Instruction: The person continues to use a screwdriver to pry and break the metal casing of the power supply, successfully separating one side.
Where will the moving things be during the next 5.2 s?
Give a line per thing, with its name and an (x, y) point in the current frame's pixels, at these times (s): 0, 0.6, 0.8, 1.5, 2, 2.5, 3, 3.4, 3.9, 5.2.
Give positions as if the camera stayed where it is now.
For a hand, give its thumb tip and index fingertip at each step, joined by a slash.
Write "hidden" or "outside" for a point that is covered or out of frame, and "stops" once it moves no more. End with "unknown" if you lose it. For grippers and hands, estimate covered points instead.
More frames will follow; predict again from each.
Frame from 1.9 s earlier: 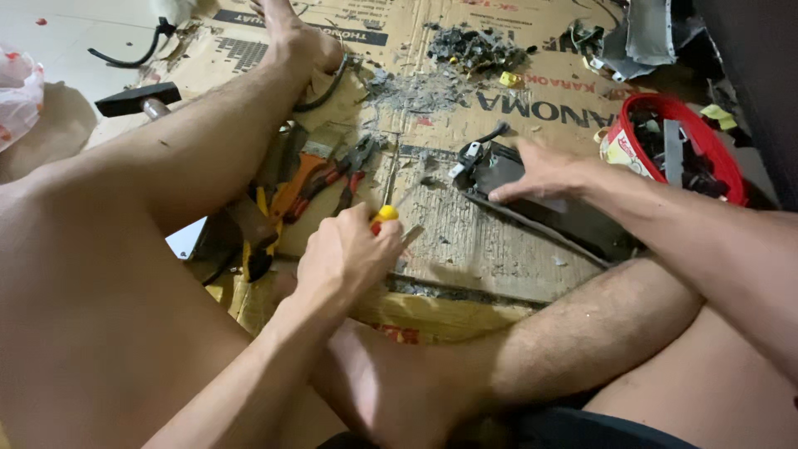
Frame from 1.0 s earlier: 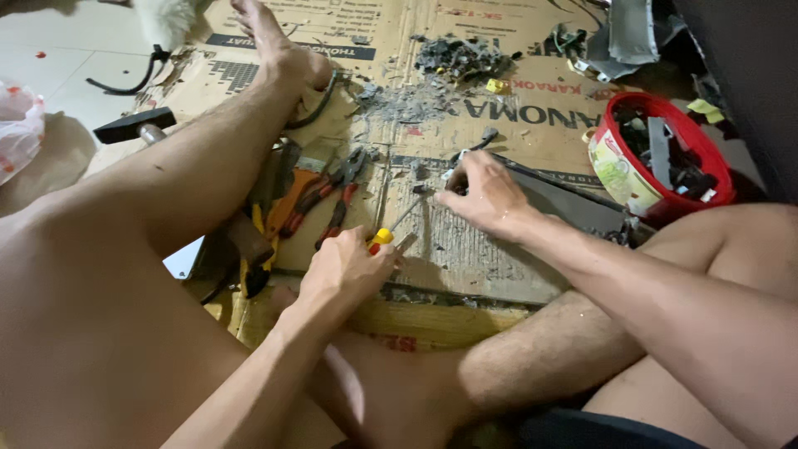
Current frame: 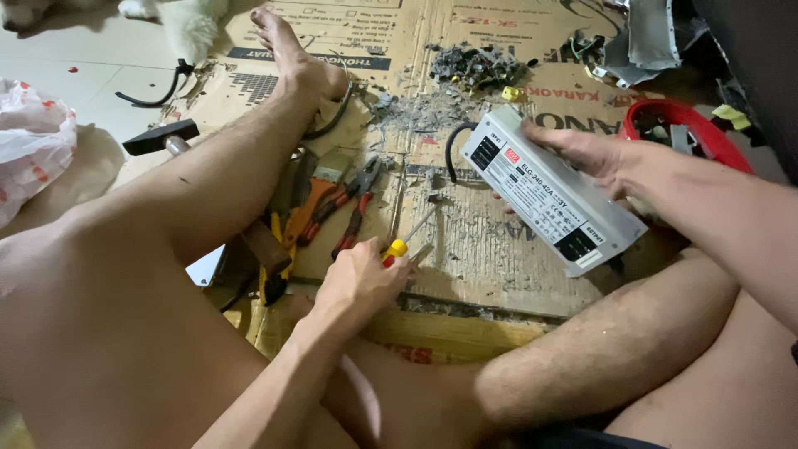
metal-cased power supply: (552, 191) (534, 178) (545, 216) (536, 225) (553, 137) (520, 157) (543, 195) (531, 222) stops
yellow and red screwdriver: (398, 248) (385, 239) (388, 237) (406, 241) (403, 241) (399, 243) (398, 244) (394, 237) (401, 239) (416, 236)
left hand: (404, 258)/(389, 266) (384, 252)/(375, 258) (388, 250)/(378, 254) (405, 247)/(395, 247) (408, 250)/(398, 255) (401, 250)/(393, 254) (398, 247)/(388, 248) (398, 244)/(389, 244) (402, 247)/(399, 236) (420, 246)/(417, 243)
right hand: (512, 143)/(506, 168) (488, 203)/(503, 141) (482, 230)/(514, 163) (481, 235)/(518, 180) (523, 139)/(549, 113) (512, 179)/(502, 144) (522, 158)/(540, 166) (501, 186)/(514, 175) (487, 221)/(512, 194) (489, 223)/(518, 196)

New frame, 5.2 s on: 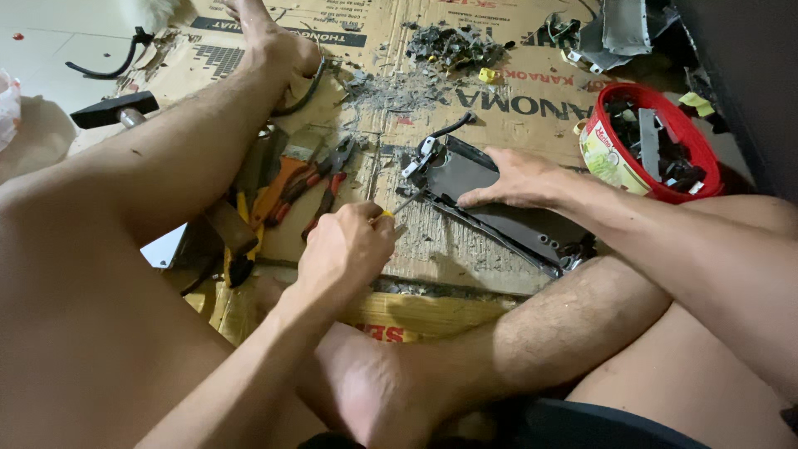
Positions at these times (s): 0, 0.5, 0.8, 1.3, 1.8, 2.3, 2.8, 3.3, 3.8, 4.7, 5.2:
metal-cased power supply: (504, 206) (501, 205) (494, 203) (497, 203) (487, 206) stops
left hand: (389, 226)/(387, 224) (388, 228)/(391, 234) (389, 230)/(389, 235) (405, 221)/(402, 225) (386, 235)/(383, 233) (417, 202)/(404, 220) (389, 200)/(397, 211) (401, 206)/(392, 225) (388, 222)/(385, 210) (396, 205)/(379, 217) (394, 214)/(375, 234)

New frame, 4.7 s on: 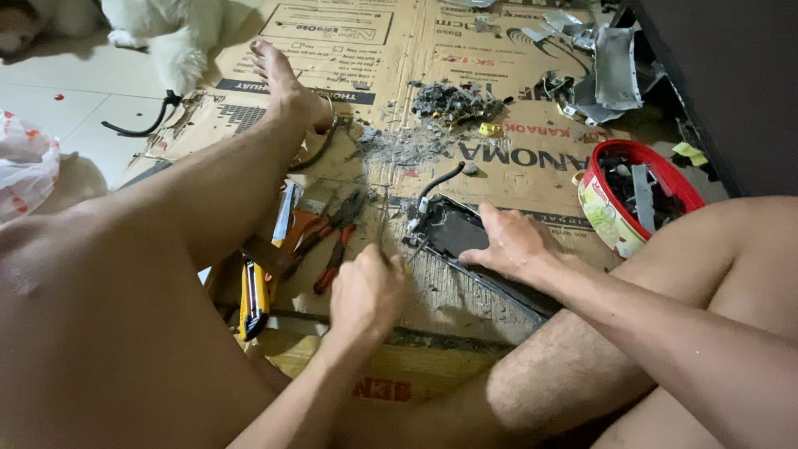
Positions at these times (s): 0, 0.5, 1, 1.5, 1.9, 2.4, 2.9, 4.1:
left hand: (402, 263)/(386, 272) (400, 270)/(382, 288) (399, 264)/(380, 277) (417, 285)/(384, 275) (423, 287)/(386, 270) (402, 277)/(385, 276) (386, 276)/(377, 283) (402, 287)/(388, 290)

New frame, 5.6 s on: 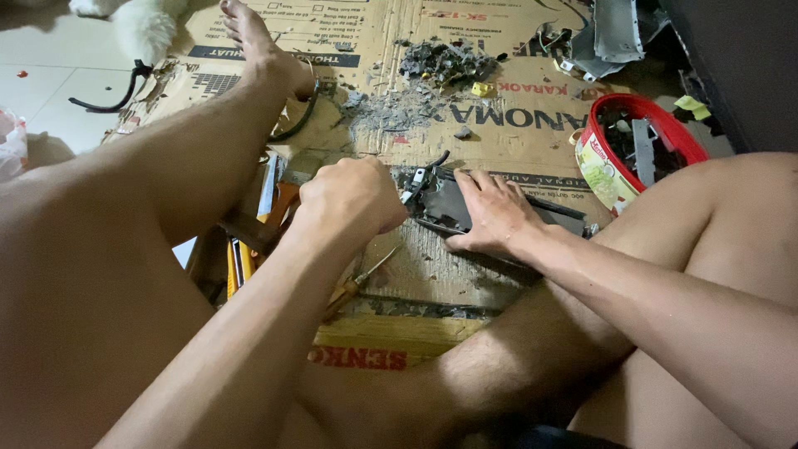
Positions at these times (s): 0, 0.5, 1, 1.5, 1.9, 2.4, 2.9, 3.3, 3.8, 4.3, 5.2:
yellow and red screwdriver: (374, 203) (358, 206) (359, 194) (345, 202) (340, 204) (343, 187) (352, 186) (351, 185) (360, 177) (363, 175) (366, 184)
left hand: (381, 204)/(374, 199) (365, 214)/(356, 203) (354, 205)/(354, 193) (343, 209)/(354, 200) (338, 215)/(351, 205) (343, 199)/(354, 183) (344, 190)/(348, 195) (338, 190)/(348, 199) (343, 187)/(357, 197) (345, 187)/(358, 193) (350, 200)/(356, 203)
right hand: (449, 243)/(460, 173) (429, 222)/(435, 200) (440, 227)/(439, 207) (432, 225)/(436, 201) (433, 225)/(437, 202) (436, 230)/(436, 203) (433, 220)/(437, 204) (428, 213)/(435, 202) (437, 217)/(439, 201) (434, 224)/(432, 206) (433, 226)/(429, 207)

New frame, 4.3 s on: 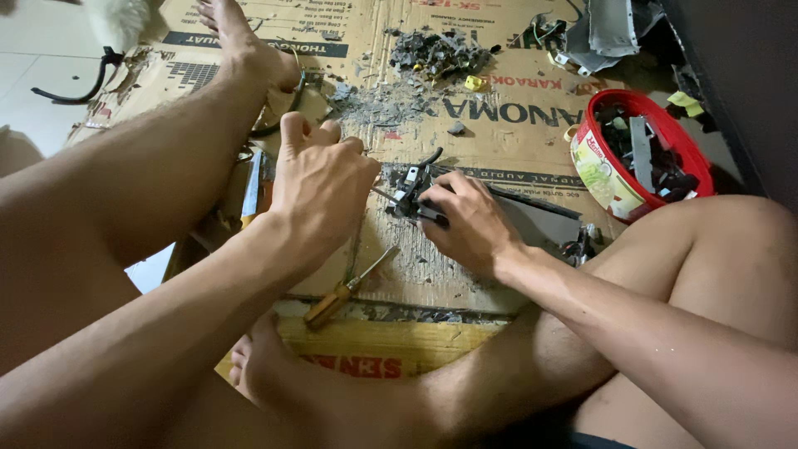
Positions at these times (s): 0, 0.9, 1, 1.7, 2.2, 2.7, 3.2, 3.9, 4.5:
yellow and red screwdriver: (353, 177) (355, 187) (349, 186) (339, 199) (321, 208) (294, 220) (291, 237) (314, 263) (322, 273)
left hand: (334, 190)/(348, 195) (340, 203)/(346, 206) (338, 209)/(343, 208) (334, 210)/(345, 201) (320, 216)/(340, 196) (312, 227)/(317, 209) (306, 247)/(316, 226) (329, 240)/(330, 238) (348, 234)/(346, 230)
right hand: (428, 225)/(425, 206) (426, 227)/(422, 208) (424, 224)/(421, 209) (422, 220)/(423, 205) (409, 224)/(417, 217) (410, 213)/(412, 213) (408, 219)/(409, 209) (400, 215)/(410, 207) (425, 234)/(449, 173)

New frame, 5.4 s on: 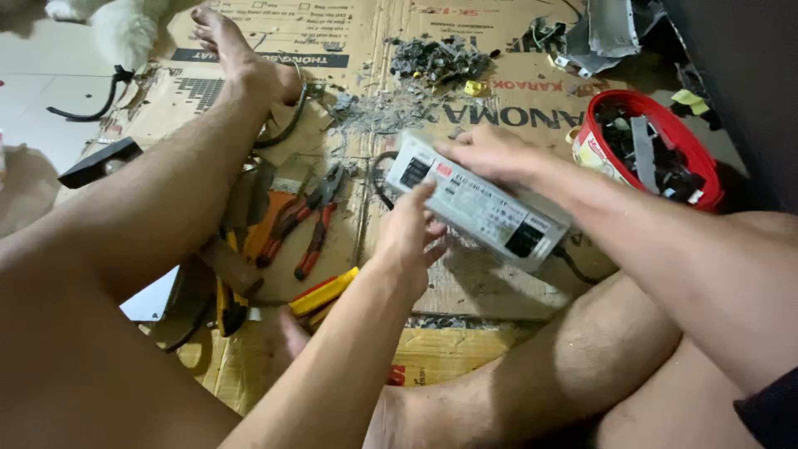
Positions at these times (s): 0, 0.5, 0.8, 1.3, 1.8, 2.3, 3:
metal-cased power supply: (478, 202) (475, 197) (514, 169) (512, 194) (471, 216) stops
yellow and red screwdriver: (349, 277) (349, 277) (349, 277) (349, 277) (341, 273) (336, 271) (316, 251)
left hand: (438, 176)/(421, 205) (414, 246)/(401, 249) (414, 262)/(408, 260) (408, 217)/(407, 217) (395, 195)/(386, 212) (361, 278)/(345, 265) (367, 246)/(345, 253)
right hand: (423, 161)/(448, 184) (439, 216)/(459, 153) (476, 198)/(500, 127) (457, 197)/(482, 150) (427, 212)/(444, 190) (404, 218)/(424, 218) (455, 126)/(446, 137)

